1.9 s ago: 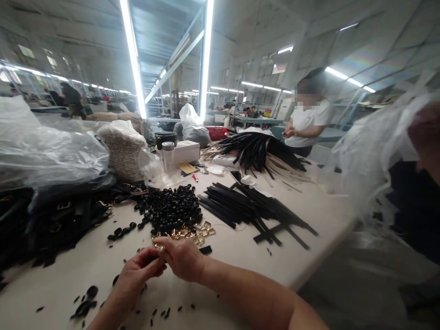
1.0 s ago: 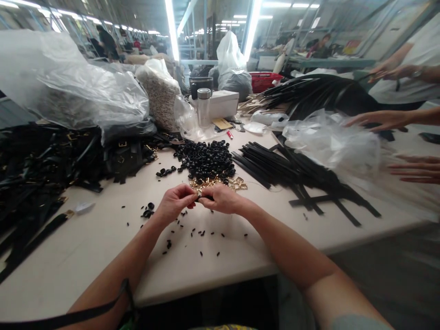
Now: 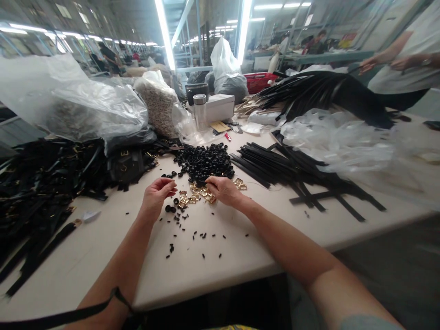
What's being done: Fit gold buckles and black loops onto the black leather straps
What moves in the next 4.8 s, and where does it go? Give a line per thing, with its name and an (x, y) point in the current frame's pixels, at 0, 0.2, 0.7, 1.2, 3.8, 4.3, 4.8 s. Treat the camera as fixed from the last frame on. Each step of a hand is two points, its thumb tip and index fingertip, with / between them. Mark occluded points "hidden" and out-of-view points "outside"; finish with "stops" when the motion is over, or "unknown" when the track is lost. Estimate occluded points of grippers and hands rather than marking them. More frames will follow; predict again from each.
black leather strap: (221, 191) (226, 191) (226, 190) (226, 191) hidden (198, 193) (200, 192)
left hand: (176, 183)/(173, 183) (186, 191)/(184, 190) (192, 184)/(191, 185) (193, 195)/(194, 196) unknown

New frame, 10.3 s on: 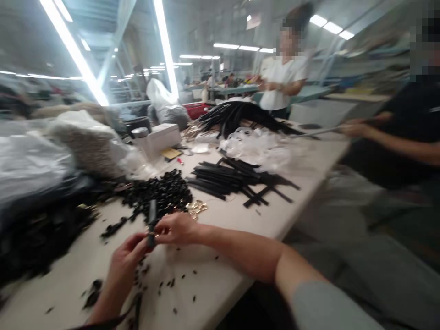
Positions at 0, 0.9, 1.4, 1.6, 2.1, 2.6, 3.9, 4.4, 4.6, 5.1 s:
black leather strap: (151, 225) (130, 229) (116, 251) (114, 247) (133, 225) (136, 221) (140, 212) (150, 202) (150, 203) (142, 210)
gold buckle: (156, 238) (151, 239) (149, 246) (150, 243) (155, 230) (157, 226) hidden hidden hidden hidden
left hand: (152, 238)/(150, 240) (147, 243)/(148, 233) (147, 255)/(151, 241) (138, 250)/(141, 238) (118, 258)/(113, 263) (128, 259)/(128, 261) (138, 244)/(140, 243) (152, 230)/(152, 227) (155, 226)/(156, 220) (143, 229)/(141, 223)
right hand: (151, 243)/(154, 238) (145, 242)/(152, 242) (145, 253)/(153, 252) (146, 249)/(155, 245) (152, 232)/(160, 232) (153, 230)/(160, 231) (158, 220)/(164, 221) (163, 211)/(168, 213) (162, 212)/(167, 213) (155, 224)/(160, 224)

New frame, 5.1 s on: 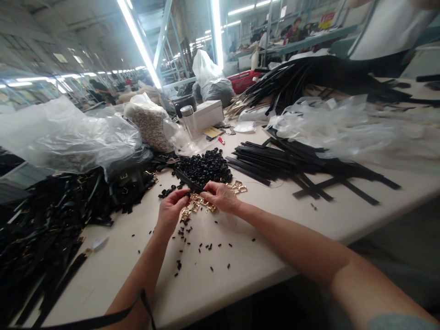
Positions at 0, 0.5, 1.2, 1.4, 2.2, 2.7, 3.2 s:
black leather strap: (189, 182) (184, 188) (184, 191) (185, 193) (184, 192) (182, 192) (185, 191)
small black loop: (188, 193) (189, 199) (192, 198) (194, 201) (195, 199) stops
left hand: (190, 197)/(189, 192) (191, 202)/(185, 203) (190, 201)/(187, 199) (192, 203)/(191, 200) (193, 202)/(192, 199) stops
right hand: (200, 195)/(204, 197) (194, 200)/(200, 202) (197, 204)/(199, 206) stops

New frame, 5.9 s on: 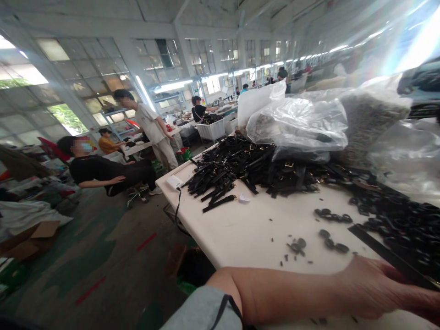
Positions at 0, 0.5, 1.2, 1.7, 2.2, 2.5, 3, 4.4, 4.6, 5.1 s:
black leather strap: hidden (418, 288) (393, 260) (423, 275) (425, 272) (422, 266) (423, 265) hidden hidden hidden

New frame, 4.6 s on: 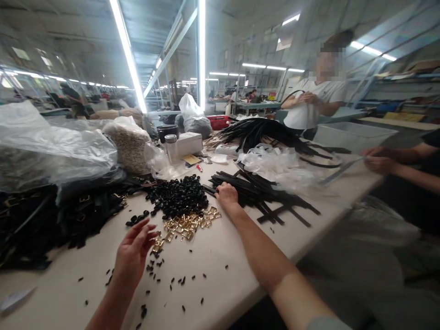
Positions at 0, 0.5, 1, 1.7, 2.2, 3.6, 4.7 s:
black leather strap: (219, 195) (217, 193) (176, 233) (178, 233) (179, 236) (180, 232) (182, 228)
left hand: (145, 229)/(144, 223) (160, 232)/(158, 225) (164, 233)/(158, 224) (167, 236)/(167, 228) (168, 238)/(168, 239) (165, 235)/(167, 240) (163, 233)/(162, 230)
right hand: (216, 194)/(218, 192) (211, 191)/(211, 192) (177, 235)/(181, 234) (174, 236)/(175, 237) (174, 236)/(177, 237) (173, 236)/(174, 236) (175, 228)/(177, 229)

